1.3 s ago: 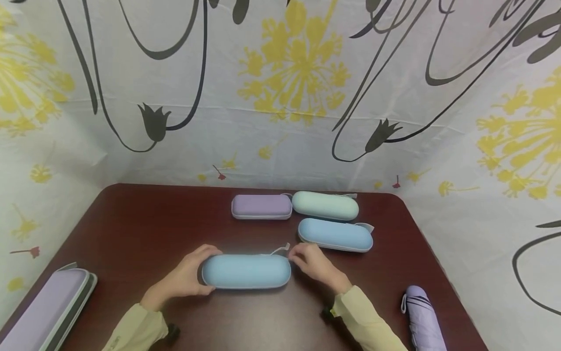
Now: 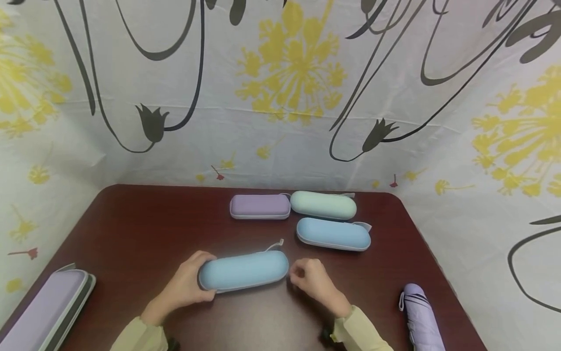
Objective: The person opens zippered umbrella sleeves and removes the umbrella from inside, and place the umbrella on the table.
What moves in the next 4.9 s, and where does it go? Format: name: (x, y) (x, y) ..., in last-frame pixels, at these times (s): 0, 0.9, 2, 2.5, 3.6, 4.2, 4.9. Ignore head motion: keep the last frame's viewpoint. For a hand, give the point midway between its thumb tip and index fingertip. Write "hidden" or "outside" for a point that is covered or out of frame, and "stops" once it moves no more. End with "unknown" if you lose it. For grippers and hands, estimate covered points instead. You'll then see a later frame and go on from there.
light blue zippered umbrella case: (244, 272) (244, 273) (247, 278) (248, 277) (249, 283) (252, 285) (260, 282)
left hand: (222, 276) (222, 285) (233, 302) (242, 306) (259, 245) (253, 253) (249, 256)
right hand: (297, 275) (282, 276) (269, 291) (267, 301) (274, 296) (281, 296) (298, 305)

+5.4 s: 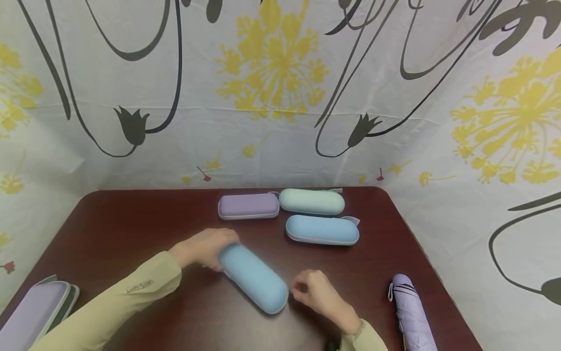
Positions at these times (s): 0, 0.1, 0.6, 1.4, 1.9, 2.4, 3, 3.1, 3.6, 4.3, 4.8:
left hand: (237, 257) (236, 257) (235, 259) (233, 264) (230, 266) (230, 268) (230, 268) (230, 268) (231, 271) stops

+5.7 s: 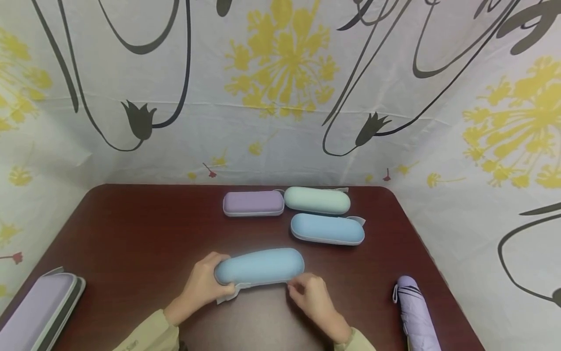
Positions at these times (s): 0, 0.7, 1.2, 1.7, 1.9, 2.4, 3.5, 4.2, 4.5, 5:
light blue zippered umbrella case: (259, 268) (259, 268) (259, 271) (262, 273) (260, 277) (258, 281) (250, 282) (245, 282) stops
left hand: (236, 272) (237, 273) (238, 274) (237, 262) (236, 254) (250, 241) (250, 261) (241, 263) stops
right hand: (296, 286) (264, 292) (290, 260) (298, 277) (295, 290) (277, 315) (277, 293) (261, 271) (262, 269) (261, 267)

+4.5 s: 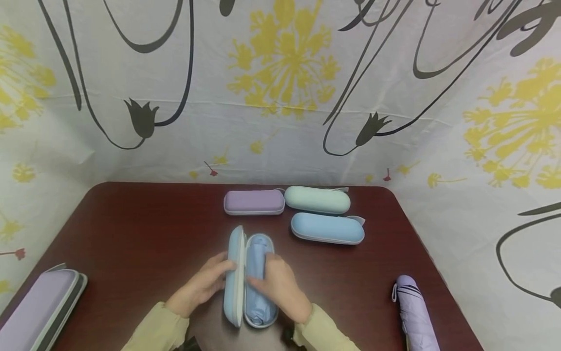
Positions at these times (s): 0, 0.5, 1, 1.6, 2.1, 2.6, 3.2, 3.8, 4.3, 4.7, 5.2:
light blue zippered umbrella case: (246, 279) (245, 280) (245, 278) (242, 279) (221, 281) (173, 289) (118, 301) (97, 301) (96, 301) stops
folded light blue umbrella: (259, 281) (259, 281) (263, 278) (269, 274) (304, 281) (346, 290) (380, 302) (389, 304) (396, 307) stops
folded lavender umbrella: (415, 314) (415, 314) (415, 314) (415, 314) (415, 314) (415, 314) (415, 314) (423, 312) (432, 313) stops
left hand: (242, 260) (243, 260) (244, 260) (240, 261) (214, 265) (165, 273) (119, 283) (98, 289) (96, 292) (94, 291) (90, 286)
right hand: (262, 267) (262, 265) (265, 262) (273, 258) (306, 266) (350, 274) (385, 287) (393, 292) (401, 296) (400, 296) (395, 286)

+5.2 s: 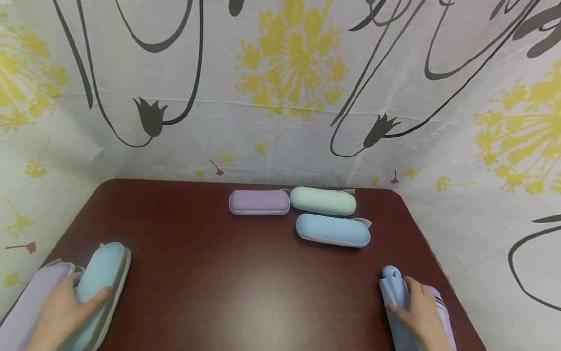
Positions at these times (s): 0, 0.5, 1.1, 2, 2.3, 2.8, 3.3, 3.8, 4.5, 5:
light blue zippered umbrella case: (99, 297) (95, 297) (88, 297) stops
purple zippered umbrella case: (259, 202) (259, 202) (259, 202) (259, 202) (259, 202) (260, 202) (259, 201) (254, 206) (243, 234) (245, 259)
left hand: (97, 281) (92, 281) (171, 245) (222, 215) (230, 208) (235, 202) (239, 199) (234, 204) (218, 234) (219, 259)
right hand: (401, 291) (364, 266) (338, 259) (302, 221) (296, 210) (287, 201) (286, 203) (285, 210) (278, 239) (284, 263)

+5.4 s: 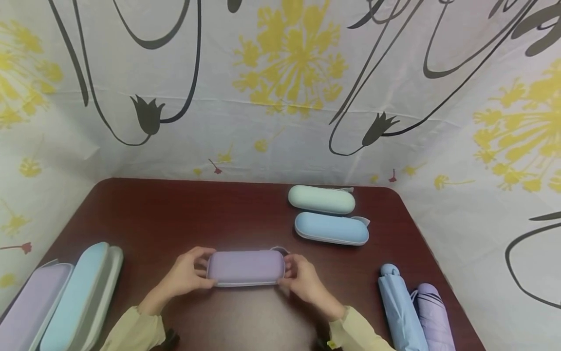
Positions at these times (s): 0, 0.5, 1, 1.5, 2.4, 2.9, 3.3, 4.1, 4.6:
right hand: (286, 272) (289, 259) (282, 254) (281, 254) (288, 254) (294, 262) (297, 272) (295, 278) (287, 279)

